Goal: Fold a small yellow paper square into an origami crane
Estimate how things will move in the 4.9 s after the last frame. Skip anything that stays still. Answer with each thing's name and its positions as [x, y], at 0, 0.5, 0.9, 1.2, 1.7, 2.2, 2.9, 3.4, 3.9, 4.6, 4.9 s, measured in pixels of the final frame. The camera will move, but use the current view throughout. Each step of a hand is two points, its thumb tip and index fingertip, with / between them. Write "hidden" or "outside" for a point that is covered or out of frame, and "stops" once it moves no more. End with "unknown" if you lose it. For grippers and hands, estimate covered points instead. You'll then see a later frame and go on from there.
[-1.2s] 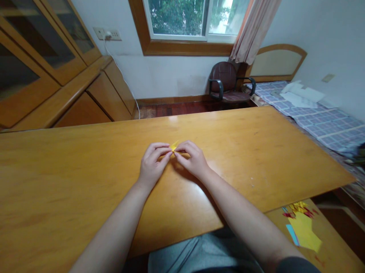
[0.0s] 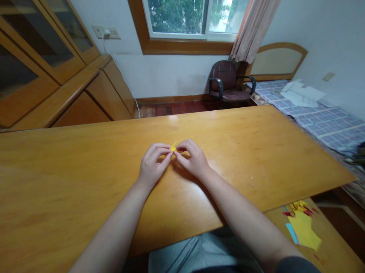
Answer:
right hand: [177, 153]/[176, 152] [176, 153]/[175, 154] [176, 152]/[175, 150] [176, 151]/[177, 152] [177, 149]/[178, 145] [176, 152]/[178, 149] [176, 153]/[176, 151] stops

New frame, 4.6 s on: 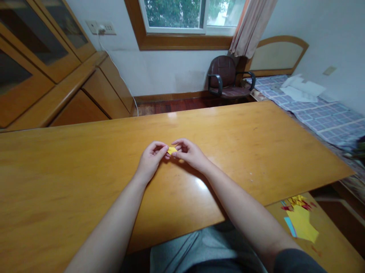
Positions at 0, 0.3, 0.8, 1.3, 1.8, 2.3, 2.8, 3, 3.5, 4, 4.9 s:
right hand: [172, 155]/[173, 146] [172, 153]/[173, 148] [173, 151]/[174, 148] [175, 150]/[175, 150] [174, 150]/[175, 149] [174, 150]/[175, 147] [172, 152]/[173, 146] [173, 151]/[174, 147] [173, 151]/[175, 146] [175, 148]/[177, 144] [175, 148]/[175, 149]

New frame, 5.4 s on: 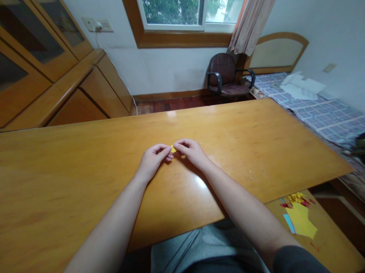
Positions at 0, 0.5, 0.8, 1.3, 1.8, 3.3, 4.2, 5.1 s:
left hand: [172, 149]/[171, 151] [169, 148]/[167, 151] [171, 148]/[170, 151] [171, 149]/[171, 152] [173, 150]/[171, 147] [173, 149]/[169, 143] stops
right hand: [174, 145]/[175, 148] [175, 145]/[175, 146] [175, 145]/[175, 146] [177, 144]/[179, 139] [177, 145]/[179, 139] [174, 147]/[175, 151] [178, 142]/[176, 147] [179, 140]/[179, 147]

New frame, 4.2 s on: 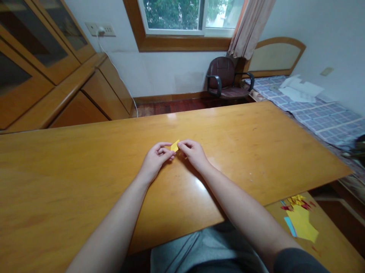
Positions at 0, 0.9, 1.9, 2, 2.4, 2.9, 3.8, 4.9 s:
left hand: [174, 152]/[171, 146] [175, 154]/[172, 146] [172, 151]/[171, 153] [173, 151]/[171, 153] [171, 149]/[171, 152] [173, 151]/[173, 154] [177, 154]/[175, 158] [176, 154]/[175, 157]
right hand: [178, 144]/[177, 149] [180, 143]/[180, 149] [176, 146]/[176, 151] [176, 146]/[176, 151] [176, 146]/[176, 150] [177, 146]/[177, 151] [178, 144]/[183, 154] [175, 147]/[177, 150]

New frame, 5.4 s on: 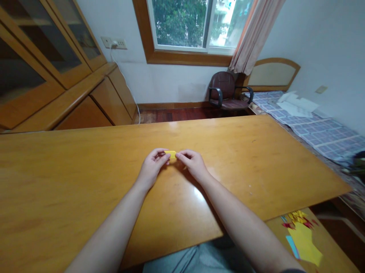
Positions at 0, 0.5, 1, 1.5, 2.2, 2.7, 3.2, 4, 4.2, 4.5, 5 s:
left hand: [170, 156]/[168, 153] [171, 156]/[171, 158] [167, 155]/[167, 157] [164, 153]/[168, 156] [170, 156]/[170, 162] stops
right hand: [177, 155]/[176, 159] [174, 158]/[175, 162] [173, 161]/[174, 164] [172, 161]/[174, 165] [173, 160]/[174, 163] [176, 156]/[177, 161] [174, 157]/[176, 161] [177, 155]/[177, 160] [177, 154]/[177, 159] stops

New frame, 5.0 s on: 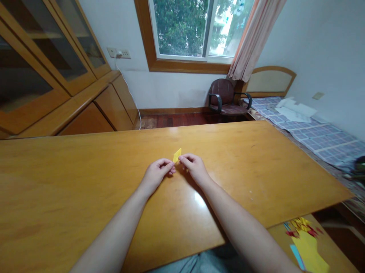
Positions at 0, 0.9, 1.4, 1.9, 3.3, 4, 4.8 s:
folded yellow origami paper: [177, 156] [175, 160] [175, 160] [174, 163] [172, 165] [173, 164] [175, 159]
left hand: [175, 164]/[173, 166] [172, 163]/[171, 162] [173, 165]/[171, 163] [174, 163]/[172, 157] [173, 163]/[171, 158] [173, 164]/[172, 158] [174, 165]/[172, 163]
right hand: [179, 158]/[179, 163] [179, 158]/[178, 165] [179, 158]/[179, 167] [178, 161]/[178, 165] [174, 167]/[175, 163] [175, 167]/[175, 163] [177, 163]/[176, 162]

